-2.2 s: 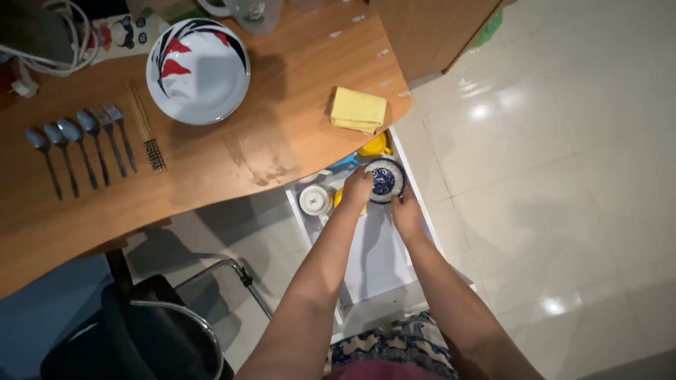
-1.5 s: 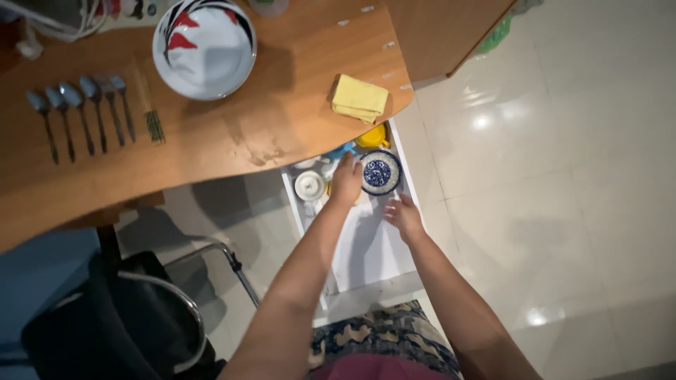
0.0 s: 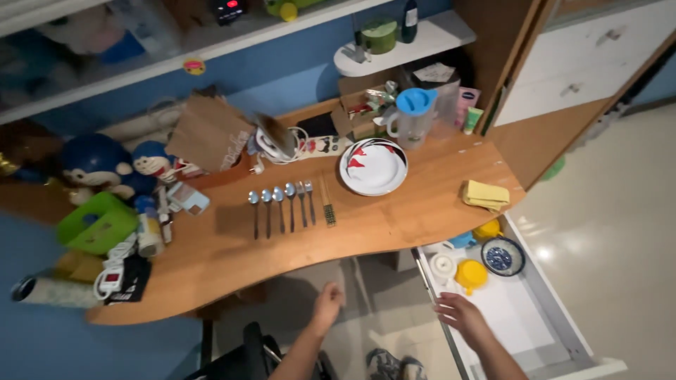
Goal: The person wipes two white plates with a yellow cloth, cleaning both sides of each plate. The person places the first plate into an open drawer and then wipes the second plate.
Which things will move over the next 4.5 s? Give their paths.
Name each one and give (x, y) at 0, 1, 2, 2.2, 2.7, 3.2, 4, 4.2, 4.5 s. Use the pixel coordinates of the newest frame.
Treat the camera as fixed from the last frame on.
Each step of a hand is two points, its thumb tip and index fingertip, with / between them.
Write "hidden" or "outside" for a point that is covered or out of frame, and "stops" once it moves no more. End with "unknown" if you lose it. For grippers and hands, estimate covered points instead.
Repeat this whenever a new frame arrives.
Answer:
white plate with red and black pattern: (374, 168) (374, 168) (376, 162) (383, 160) (396, 163) (500, 229) (550, 317) (541, 312) (517, 273)
yellow cloth: (486, 194) (486, 194) (486, 194) (486, 194) (481, 177) (541, 198) (618, 329) (580, 284) (490, 305)
left hand: (342, 294)/(340, 289) (349, 157)/(343, 159) (348, 146)/(360, 152) (352, 139)/(367, 148) (369, 138)/(385, 147) (471, 200)/(489, 207) (506, 261)/(529, 276) (505, 258)/(528, 274) (481, 224)/(506, 235)
right hand: (449, 298)/(440, 295) (407, 178)/(416, 176) (410, 175)/(420, 164) (464, 200)/(463, 182) (480, 180)/(492, 175) (529, 209)/(556, 193) (633, 351)/(627, 320) (594, 306)/(590, 291) (504, 326)/(491, 302)

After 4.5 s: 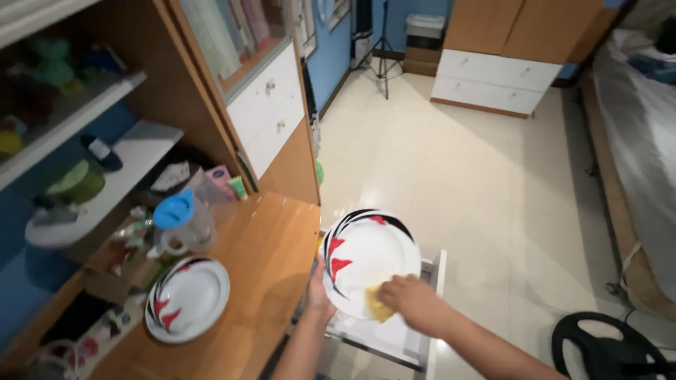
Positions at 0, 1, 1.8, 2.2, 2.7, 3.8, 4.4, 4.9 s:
white plate with red and black pattern: (371, 264) (385, 253) (399, 236) (446, 259) (454, 240) (398, 230) (393, 267) (375, 222)
yellow cloth: (379, 302) (434, 236) (389, 269) (435, 235) (440, 282) (397, 268) (396, 209) (415, 239)
left hand: (320, 254)/(341, 244) (346, 218)/(367, 224) (361, 215)/(375, 214) (401, 232)/(421, 233) (409, 237)/(426, 232) (355, 212)/(378, 214) (358, 221)/(383, 229) (333, 207)/(353, 206)
right hand: (399, 306)/(378, 299) (447, 251)/(438, 231) (404, 280)/(391, 266) (441, 243)/(428, 230) (447, 299)/(443, 279) (393, 281)/(383, 275) (390, 228)/(374, 220) (427, 250)/(418, 233)

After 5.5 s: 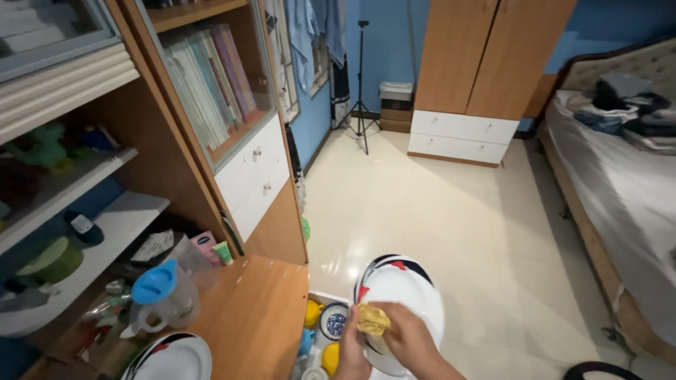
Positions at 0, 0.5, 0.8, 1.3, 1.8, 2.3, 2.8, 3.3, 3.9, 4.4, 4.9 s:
white plate with red and black pattern: (401, 308) (437, 327) (445, 331) (440, 337) (396, 324) (363, 283) (367, 291) (389, 317) (408, 301) (436, 302) (447, 313)
yellow cloth: (372, 320) (409, 284) (409, 310) (410, 310) (435, 270) (354, 331) (364, 338) (415, 277) (439, 296) (422, 343) (458, 286)
left hand: (352, 305)/(369, 300) (386, 324)/(395, 311) (390, 327)/(405, 314) (388, 330)/(397, 317) (348, 309)/(351, 307) (320, 281)/(332, 276) (318, 286)/(342, 278) (345, 301)/(368, 297) (363, 296)/(369, 294) (387, 301)/(407, 293) (402, 306)/(415, 296)
right hand: (385, 327)/(371, 306) (424, 302)/(417, 277) (424, 321)/(413, 298) (418, 317)/(408, 291) (443, 284)/(437, 258) (359, 342)/(357, 322) (368, 344)/(364, 322) (421, 296)/(422, 270) (455, 308)/(440, 288) (433, 346)/(418, 331) (476, 306)/(465, 280)

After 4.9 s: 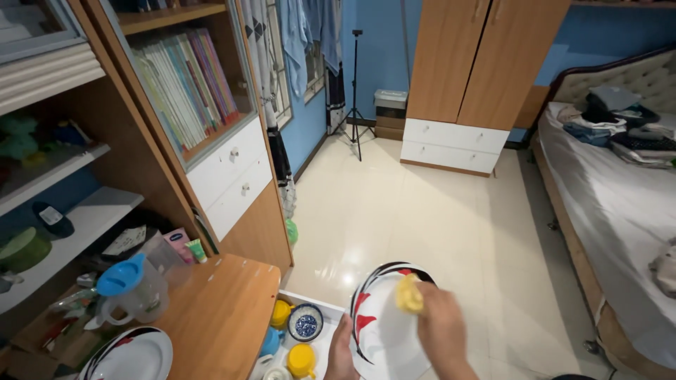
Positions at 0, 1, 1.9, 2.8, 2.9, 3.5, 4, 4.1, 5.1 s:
white plate with red and black pattern: (393, 321) (367, 322) (335, 328) (335, 321) (337, 321) (353, 318) (363, 307) (363, 306) (359, 337)
yellow cloth: (409, 294) (346, 295) (353, 278) (364, 279) (349, 279) (392, 305) (347, 349) (365, 347) (383, 287)
left hand: (348, 312)/(365, 303) (322, 303)/(329, 299) (304, 298)/(323, 296) (298, 293)/(319, 291) (302, 294)/(320, 292) (311, 300)/(326, 292) (314, 303)/(327, 296) (312, 305)/(316, 296) (306, 324)/(334, 315)
right hand: (425, 315)/(415, 288) (355, 310)/(354, 288) (366, 293)/(361, 272) (380, 294)/(374, 273) (368, 289)/(360, 271) (409, 321)/(396, 295) (362, 349)/(348, 336) (367, 347)/(363, 337) (393, 310)/(385, 281)

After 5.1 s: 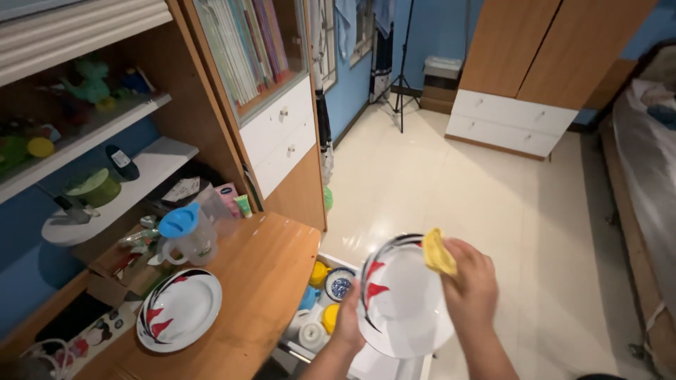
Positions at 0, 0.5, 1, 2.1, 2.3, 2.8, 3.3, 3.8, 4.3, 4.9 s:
white plate with red and black pattern: (406, 297) (358, 266) (363, 272) (400, 293) (406, 298) (412, 293) (413, 283) (429, 277) (400, 295) (361, 267)
yellow cloth: (438, 252) (365, 304) (334, 272) (469, 292) (479, 292) (506, 287) (431, 261) (412, 304) (405, 259) (396, 236)
left hand: (356, 278)/(382, 274) (313, 252)/(334, 246) (317, 251)/(333, 249) (368, 333)/(369, 286) (354, 277)/(364, 274) (383, 287)/(388, 282) (408, 289)/(406, 286) (421, 298)/(417, 294) (397, 289)/(393, 288) (341, 270)/(342, 274)
right hand: (446, 275)/(441, 246) (383, 309)/(361, 296) (353, 286)/(341, 265) (452, 307)/(437, 285) (467, 311)/(446, 291) (508, 280)/(515, 275) (440, 279)/(438, 249) (410, 328)/(407, 295) (394, 283)/(401, 250) (393, 237)/(406, 219)

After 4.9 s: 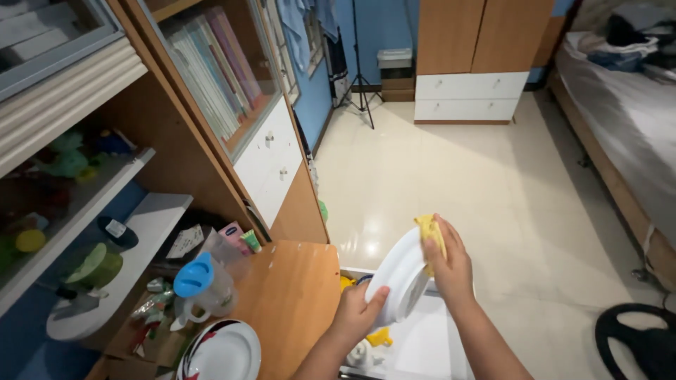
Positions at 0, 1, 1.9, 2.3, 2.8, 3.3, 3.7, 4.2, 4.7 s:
white plate with red and black pattern: (401, 278) (385, 249) (438, 265) (448, 269) (427, 276) (398, 278) (391, 278) (407, 295) (395, 284)
yellow cloth: (430, 239) (436, 275) (452, 262) (482, 241) (470, 286) (412, 262) (400, 299) (428, 271) (459, 291)
left hand: (384, 287)/(383, 290) (336, 257)/(356, 248) (402, 271)/(413, 260) (406, 280)/(413, 269) (383, 285)/(391, 273) (358, 281)/(373, 280) (345, 275)/(364, 269) (366, 283)/(380, 295) (355, 281)/(366, 277)
right hand: (429, 240)/(433, 219) (432, 285)/(446, 261) (454, 274)/(446, 253) (480, 252)/(477, 229) (475, 298)/(461, 276) (413, 284)/(413, 246) (412, 308)/(395, 289) (426, 287)/(431, 258) (460, 305)/(464, 278)

